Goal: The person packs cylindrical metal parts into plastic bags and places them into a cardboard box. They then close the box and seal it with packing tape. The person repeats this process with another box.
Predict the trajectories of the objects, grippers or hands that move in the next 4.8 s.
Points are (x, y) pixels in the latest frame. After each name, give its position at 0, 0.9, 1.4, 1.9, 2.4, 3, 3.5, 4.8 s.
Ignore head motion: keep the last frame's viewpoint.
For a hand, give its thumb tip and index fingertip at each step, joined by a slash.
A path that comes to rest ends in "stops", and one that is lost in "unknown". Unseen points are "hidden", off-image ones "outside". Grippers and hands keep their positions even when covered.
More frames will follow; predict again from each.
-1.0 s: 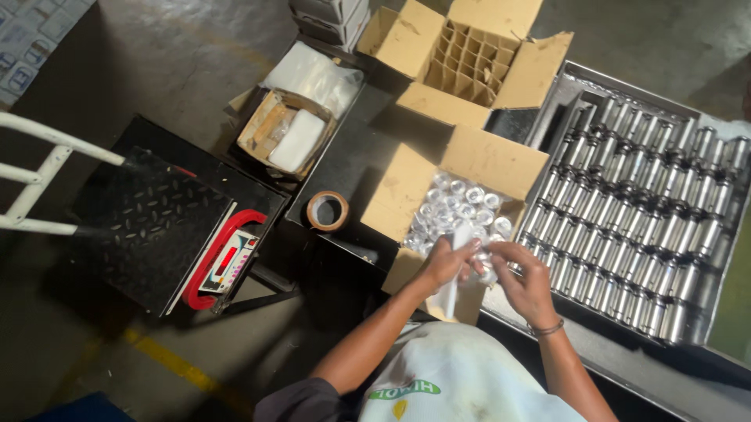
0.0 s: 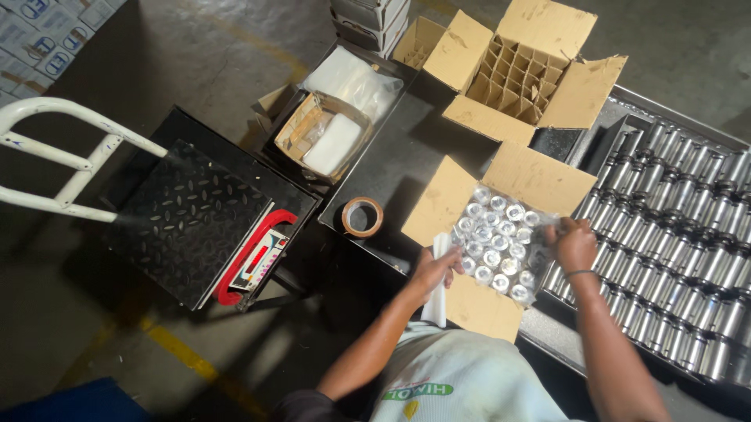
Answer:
cardboard box of bagged metal parts, white outside: (502, 240) (488, 245) (496, 243) (454, 270) (451, 270) (455, 273) (464, 276) (449, 271)
roll of brown packing tape: (361, 217) (361, 217) (361, 217) (361, 217) (361, 217) (361, 217) (361, 217) (464, 269)
folded white plastic bags: (438, 277) (408, 271) (424, 270) (402, 238) (362, 234) (412, 256) (420, 280) (397, 280)
left hand: (458, 249)/(459, 256) (420, 272)/(410, 271) (437, 282)/(439, 264) (415, 258)/(394, 222) (423, 237)/(411, 212) (454, 261)/(472, 236) (464, 293)/(473, 276) (443, 304)/(436, 294)
right hand: (548, 223)/(563, 216) (520, 239)/(530, 218) (544, 316)/(520, 306) (476, 303)/(513, 302) (439, 314)/(468, 277) (537, 294)/(539, 288) (489, 260)/(494, 243) (459, 295)/(492, 263)

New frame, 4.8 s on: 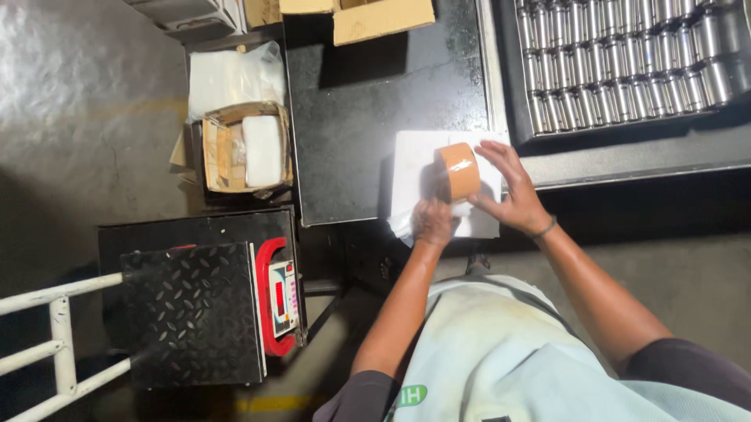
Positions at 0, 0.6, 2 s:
folded white plastic bags: (408, 223) (409, 226) (423, 281)
left hand: (461, 212)/(449, 209) (470, 213)/(446, 193) (445, 246)/(444, 249)
right hand: (470, 196)/(478, 147) (444, 131)/(446, 128) (438, 250)/(437, 252)

